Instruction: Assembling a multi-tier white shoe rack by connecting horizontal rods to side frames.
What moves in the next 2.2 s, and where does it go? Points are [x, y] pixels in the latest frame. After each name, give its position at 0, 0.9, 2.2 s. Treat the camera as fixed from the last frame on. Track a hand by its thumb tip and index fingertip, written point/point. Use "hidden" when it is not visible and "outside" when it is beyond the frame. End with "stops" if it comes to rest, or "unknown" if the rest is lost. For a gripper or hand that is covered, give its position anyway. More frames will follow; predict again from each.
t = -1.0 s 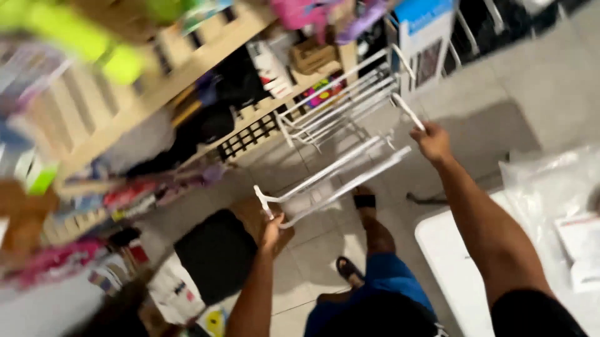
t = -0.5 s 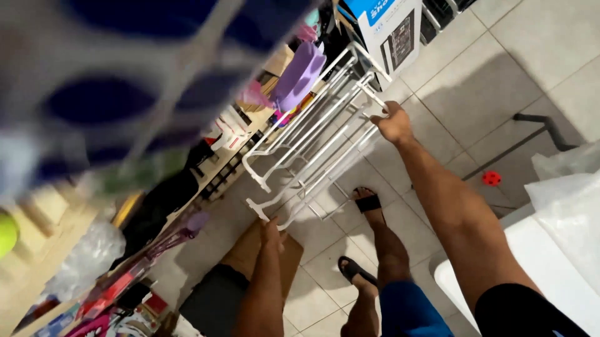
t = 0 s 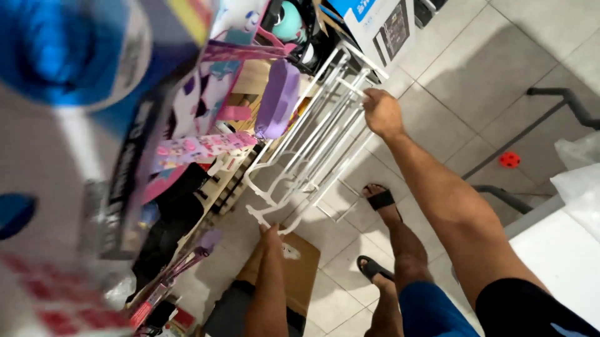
left hand: [276, 220]/[262, 222] [267, 218]/[258, 222] [273, 253]/[274, 238]
right hand: [368, 101]/[366, 93] [365, 110]/[372, 95] [366, 157]/[383, 144]

